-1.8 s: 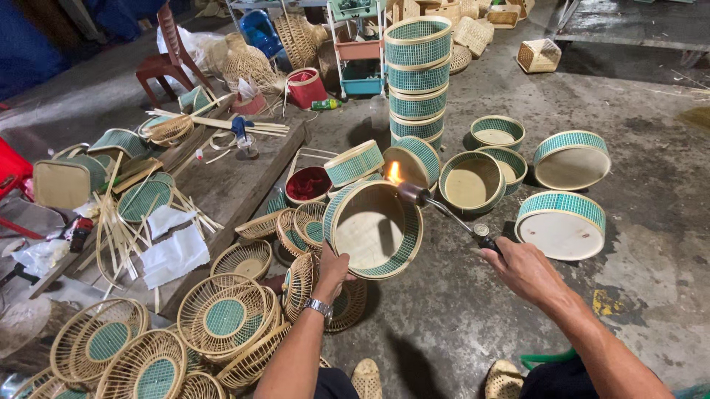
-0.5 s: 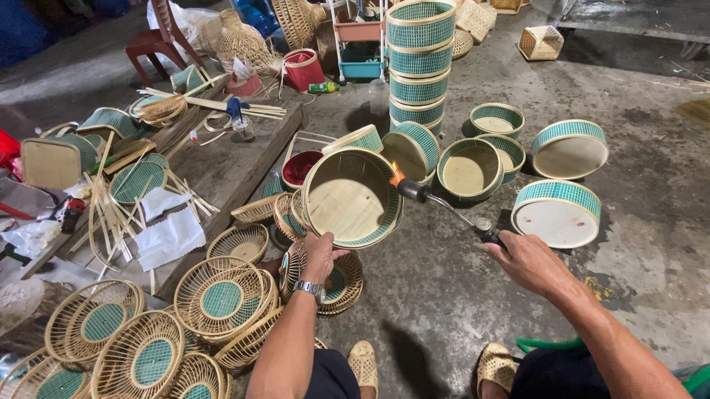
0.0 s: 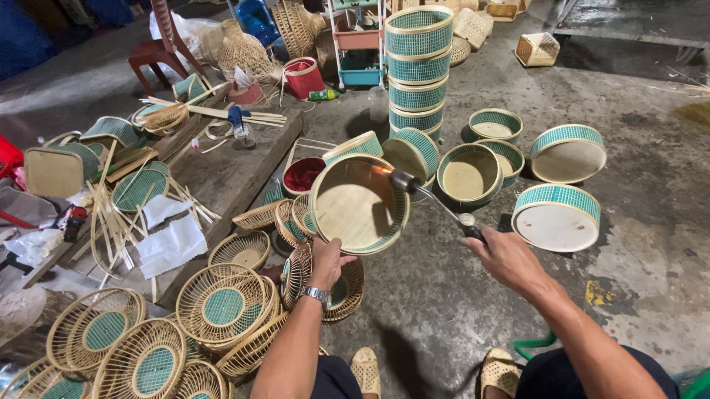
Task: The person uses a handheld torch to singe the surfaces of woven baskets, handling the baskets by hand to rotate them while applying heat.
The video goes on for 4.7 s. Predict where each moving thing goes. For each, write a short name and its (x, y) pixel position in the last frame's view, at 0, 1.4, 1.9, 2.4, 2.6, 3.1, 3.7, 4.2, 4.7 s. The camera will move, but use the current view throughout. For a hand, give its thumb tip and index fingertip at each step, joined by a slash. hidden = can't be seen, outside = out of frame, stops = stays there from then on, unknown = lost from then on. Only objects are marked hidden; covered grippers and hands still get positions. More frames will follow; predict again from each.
handheld gas torch: (439, 204) (441, 188) (427, 216) (445, 206) (447, 203) (445, 209) (436, 235) (431, 214) (446, 169)
round teal woven basket with wooden base: (358, 205) (419, 262) (376, 231) (362, 224) (358, 221) (356, 217) (344, 207) (353, 213) (394, 211)
left hand: (339, 241)/(334, 227) (370, 252)/(377, 251) (345, 244)/(335, 232) (329, 240)/(318, 221) (326, 241)/(312, 224) (326, 239)/(323, 226) (320, 237)/(303, 227) (328, 240)/(315, 230) (370, 248)/(377, 239)
right hand: (467, 241)/(486, 245) (460, 236)/(480, 232) (454, 253)/(477, 259) (474, 238)/(499, 247) (480, 238)/(504, 249) (474, 243)/(498, 248) (465, 265)/(487, 267) (458, 248)/(479, 253) (437, 226)/(461, 225)

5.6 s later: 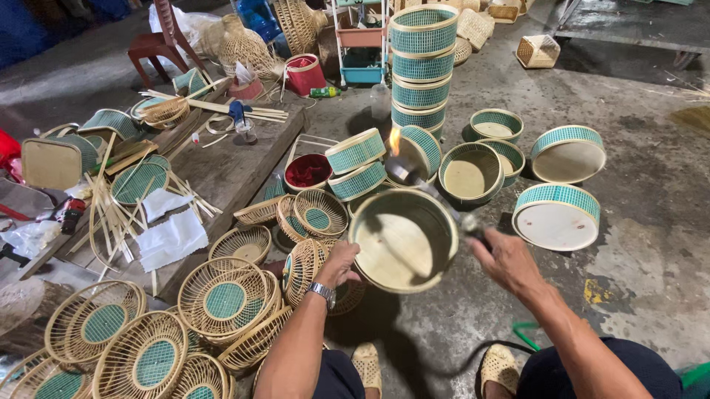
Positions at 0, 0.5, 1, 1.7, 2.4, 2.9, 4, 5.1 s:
handheld gas torch: (439, 199) (426, 220) (424, 214) (414, 235) (443, 227) (439, 228) (471, 222) (429, 240)
round teal woven basket with wooden base: (403, 241) (375, 218) (355, 204) (343, 192) (329, 196) (328, 196) (344, 229) (336, 260)
left hand: (359, 248)/(362, 246) (346, 238)/(339, 233) (339, 236)/(311, 228) (329, 231)/(305, 220) (316, 234)/(319, 227) (318, 233)/(326, 229) (295, 218)/(294, 206) (293, 226)/(321, 226)
right hand: (471, 243)/(481, 247) (451, 254)/(466, 256) (447, 245)/(464, 245) (441, 257)/(458, 258) (476, 261)/(497, 269) (479, 260)/(498, 278) (521, 257)/(541, 280) (474, 265)/(495, 277)

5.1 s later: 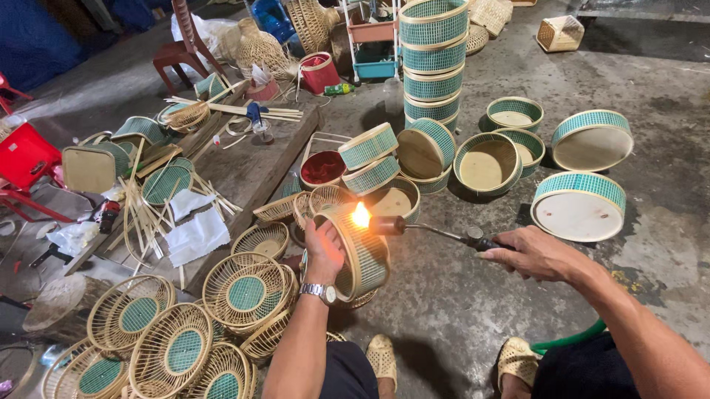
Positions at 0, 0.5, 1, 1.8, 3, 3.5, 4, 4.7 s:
handheld gas torch: (438, 231) (441, 224) (461, 205) (408, 220) hidden hidden hidden hidden
round teal woven basket with wooden base: (349, 253) (354, 257) (348, 237) (327, 212) outside outside outside outside
left hand: (306, 220)/(334, 219) (309, 222)/(344, 229) (297, 220)/(305, 218) (271, 223)/(283, 213) outside outside outside outside
right hand: (484, 254)/(507, 266) (482, 244)/(506, 256) (510, 230)/(533, 248) (455, 246)/(461, 252) (389, 265)/(403, 272) (391, 273)/(405, 280) (389, 275)/(403, 282) (387, 261)/(400, 270)

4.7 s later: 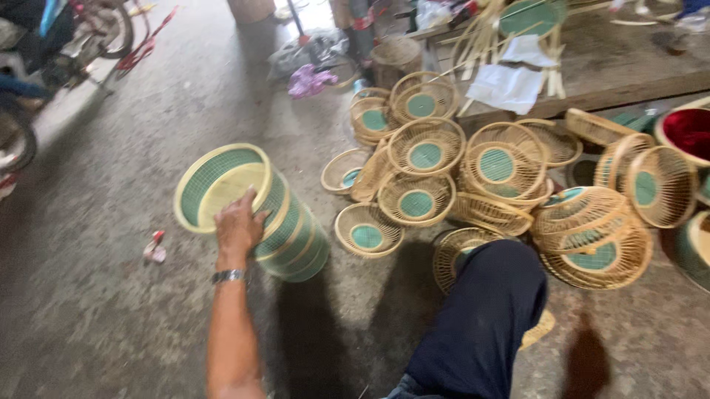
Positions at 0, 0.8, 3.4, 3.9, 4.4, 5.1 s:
left hand: (266, 212)/(251, 188) (546, 237)/(555, 214) (689, 346)/(687, 343) (616, 390)/(597, 355) (678, 395)/(662, 371) outside
right hand: (655, 313)/(655, 336) outside unknown

